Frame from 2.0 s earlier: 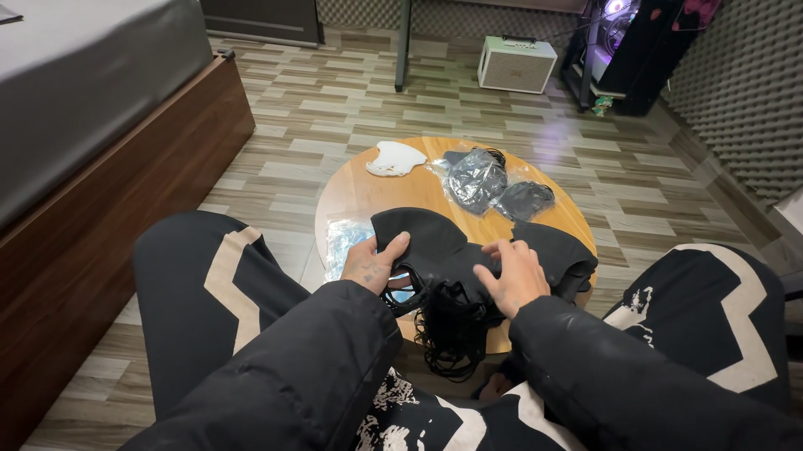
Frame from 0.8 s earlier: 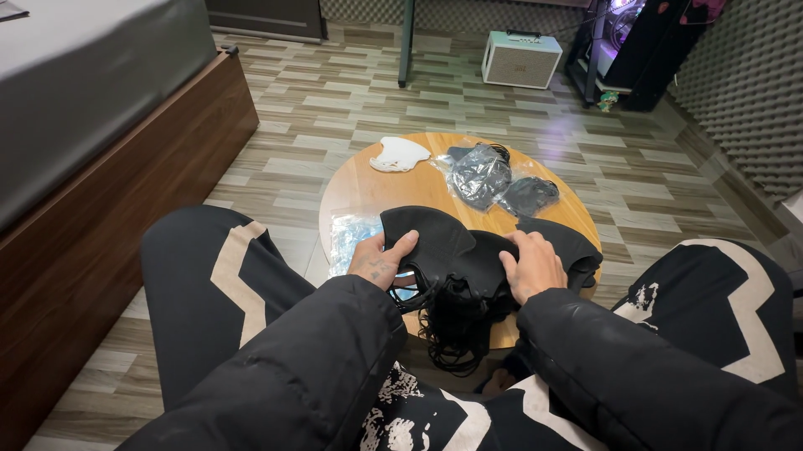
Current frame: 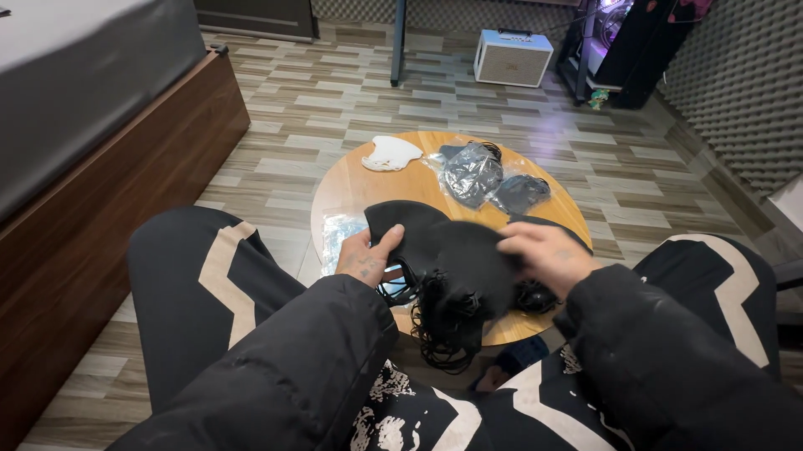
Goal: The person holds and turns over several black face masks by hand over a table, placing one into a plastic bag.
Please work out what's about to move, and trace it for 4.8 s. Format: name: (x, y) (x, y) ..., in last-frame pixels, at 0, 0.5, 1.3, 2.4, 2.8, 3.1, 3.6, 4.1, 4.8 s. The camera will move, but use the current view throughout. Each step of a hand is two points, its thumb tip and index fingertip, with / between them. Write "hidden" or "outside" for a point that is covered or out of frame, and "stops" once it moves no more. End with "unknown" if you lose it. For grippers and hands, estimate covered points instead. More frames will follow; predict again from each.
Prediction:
stack of black face masks: (405, 231) (430, 247) (442, 254) (442, 260) (450, 259) (447, 250) (441, 247) (415, 237) (417, 236)
black face mask: (467, 262) (441, 255) hidden hidden hidden hidden hidden hidden hidden
left hand: (408, 226)/(401, 236) (421, 231)/(420, 242) (430, 231)/(425, 233) (406, 207)/(420, 211) (437, 227)/(437, 226) (442, 252)/(434, 258) (438, 245)/(431, 247) (414, 239)/(407, 242) (415, 236)/(408, 238)
right hand: (497, 244)/(495, 235) (469, 238)/(478, 240) (462, 235)/(469, 230) (461, 233)/(451, 248) (469, 222)/(466, 240) (468, 218)/(463, 232) (472, 223)/(467, 241) (482, 281)/(497, 252) (502, 256)/(508, 246)

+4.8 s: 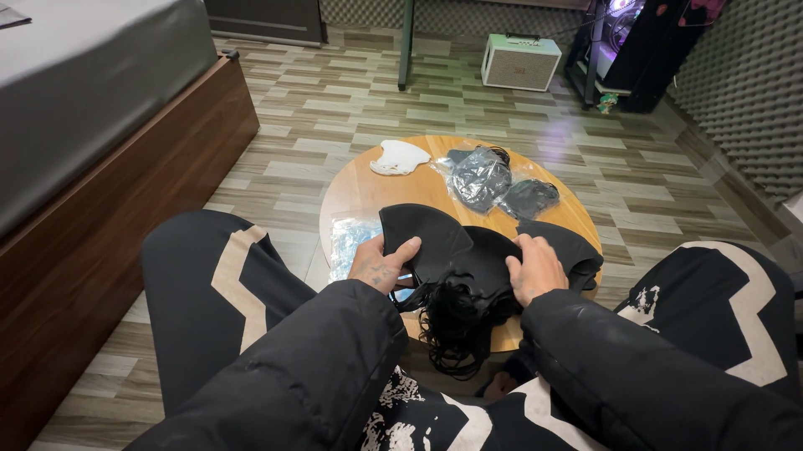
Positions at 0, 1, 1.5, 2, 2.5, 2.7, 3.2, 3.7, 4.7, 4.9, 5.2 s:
stack of black face masks: (424, 238) (435, 249) (450, 253) (454, 256) (457, 261) (451, 267) (458, 270) (469, 250) (488, 250) (489, 249) (477, 245)
clear plastic bag: (356, 246) (356, 246) (356, 246) (356, 246) (356, 246) (356, 246) (356, 246) (356, 246) (380, 256) (389, 238) (398, 208)
black face mask: (486, 259) (445, 254) (453, 254) hidden hidden hidden hidden hidden hidden hidden hidden
left hand: (422, 238)/(415, 241) (431, 250)/(425, 253) (441, 220)/(438, 253) (449, 239)/(445, 254) (411, 206)/(426, 209) (419, 213)/(434, 214) (448, 246)/(443, 240) (448, 246)/(437, 246) (346, 263)/(329, 254) (352, 237)/(347, 233) (386, 216)/(368, 195)
right hand: (509, 259)/(515, 249) (469, 245)/(477, 238) (477, 240)/(487, 237) (465, 232)/(472, 243) (477, 242)/(477, 262) (469, 247)/(462, 260) (470, 243)/(470, 248) (458, 238)/(468, 247) (487, 239)/(495, 246) (490, 241)/(497, 247) (480, 239)/(479, 245)

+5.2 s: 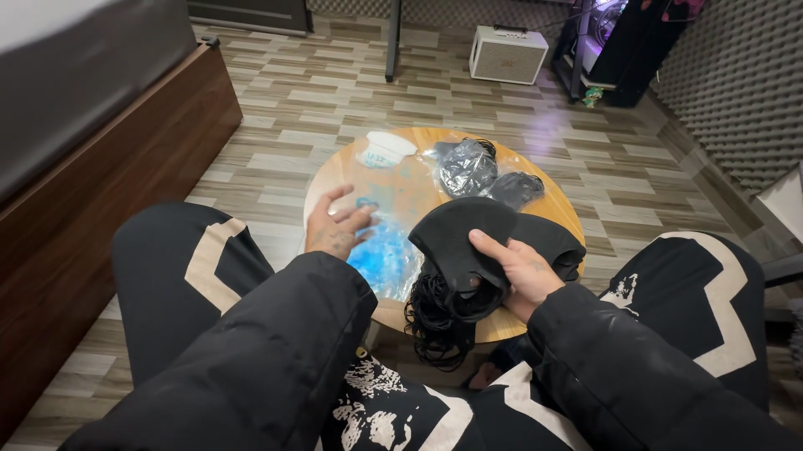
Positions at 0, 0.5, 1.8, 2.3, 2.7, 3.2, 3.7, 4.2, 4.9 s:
stack of black face masks: (462, 241) (469, 256) (500, 227) (489, 253) (472, 263) (482, 245) (464, 255) (464, 255) (431, 196)
clear plastic bag: (380, 203) (401, 240) (452, 267) (465, 255) (465, 260) (475, 240) (469, 251) (478, 256) (426, 191)
left hand: (370, 212)/(352, 190) (403, 212)/(400, 216) (469, 255)/(463, 237) (477, 246)/(474, 226) (476, 235)/(475, 218) (438, 201)/(418, 185) (456, 241)/(445, 242) (477, 243)/(460, 250) (422, 187)/(401, 206)
right hand: (465, 234)/(463, 240) (468, 255)/(474, 253) (489, 234)/(485, 221) (484, 255)/(490, 244) (483, 247)/(480, 244) (508, 241)/(510, 247) (490, 251)/(491, 264) (488, 244)/(490, 265) (519, 235)/(506, 248)

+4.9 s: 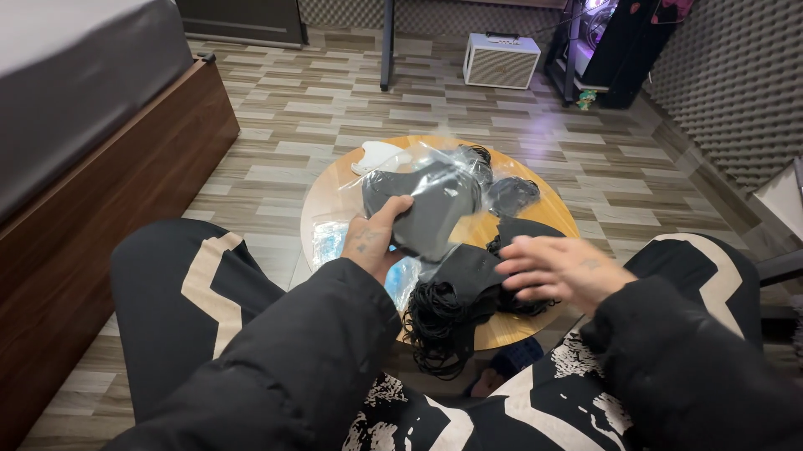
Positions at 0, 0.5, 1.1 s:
stack of black face masks: (424, 204) (469, 203) (485, 203)
clear plastic bag: (418, 200) (465, 197) (479, 205)
left hand: (414, 197)/(395, 215) (437, 183)/(428, 190) (455, 205)/(444, 198)
right hand: (513, 241)/(501, 254) (489, 241)/(492, 244) (501, 217)/(496, 223)

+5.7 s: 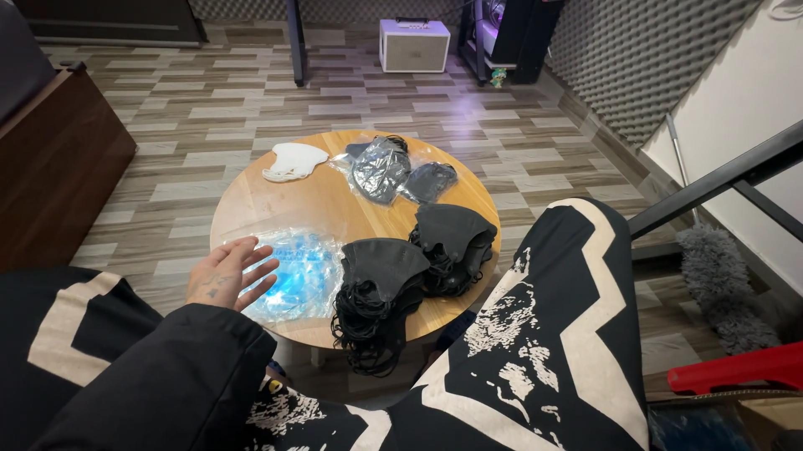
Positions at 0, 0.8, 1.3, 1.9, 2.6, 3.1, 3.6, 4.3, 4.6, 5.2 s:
black face mask: (383, 264) (383, 264) (383, 264) (383, 264) (383, 264) (398, 259) (346, 282) (319, 270) (318, 271) (309, 269)
black face mask: hidden hidden hidden hidden hidden hidden hidden (391, 266) (396, 257) (407, 246)
left hand: (252, 243)/(254, 244) (262, 248)/(265, 247) (265, 241)/(257, 258) (279, 241)/(290, 280) (292, 247)/(284, 285) (315, 251)/(310, 278) (352, 260)/(355, 260) (318, 264)/(315, 262) (317, 264)/(313, 261) (304, 257)/(292, 246)

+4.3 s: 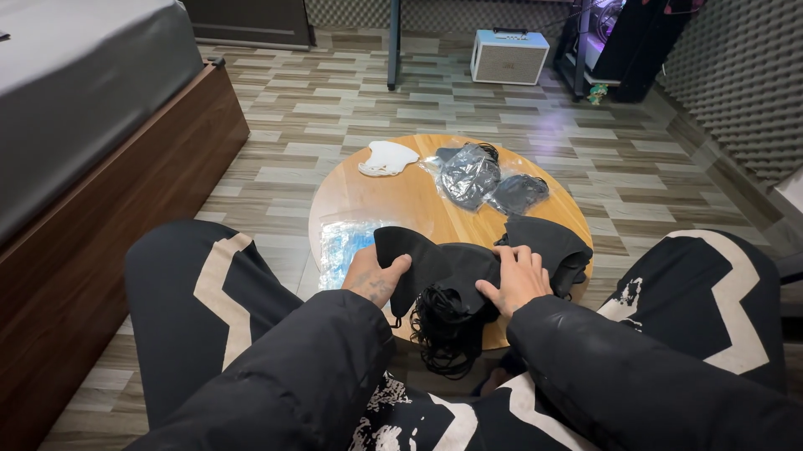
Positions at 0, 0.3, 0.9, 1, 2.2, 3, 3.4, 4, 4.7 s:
black face mask: (409, 261) (409, 261) (402, 257) (399, 256) (432, 265) (438, 274) (441, 268) (402, 253) (403, 255)
black face mask: (469, 269) (475, 261) (489, 252) (494, 244) (441, 270) hidden hidden hidden hidden
left hand: (407, 255)/(402, 253) (408, 255)/(402, 251) (398, 246)/(385, 234) (394, 242)/(380, 233) (429, 243)/(431, 255) (410, 224)/(421, 227) (434, 240)/(438, 251) (395, 238)/(385, 256) (395, 240)/(382, 254)
right hand: (481, 284)/(497, 254) (488, 271)/(506, 250) (509, 247)/(512, 240) (520, 243)/(519, 238) (452, 252)/(459, 245) (456, 252)/(445, 262) (455, 239)/(449, 254) (465, 284)/(477, 253) (484, 268)/(491, 253)

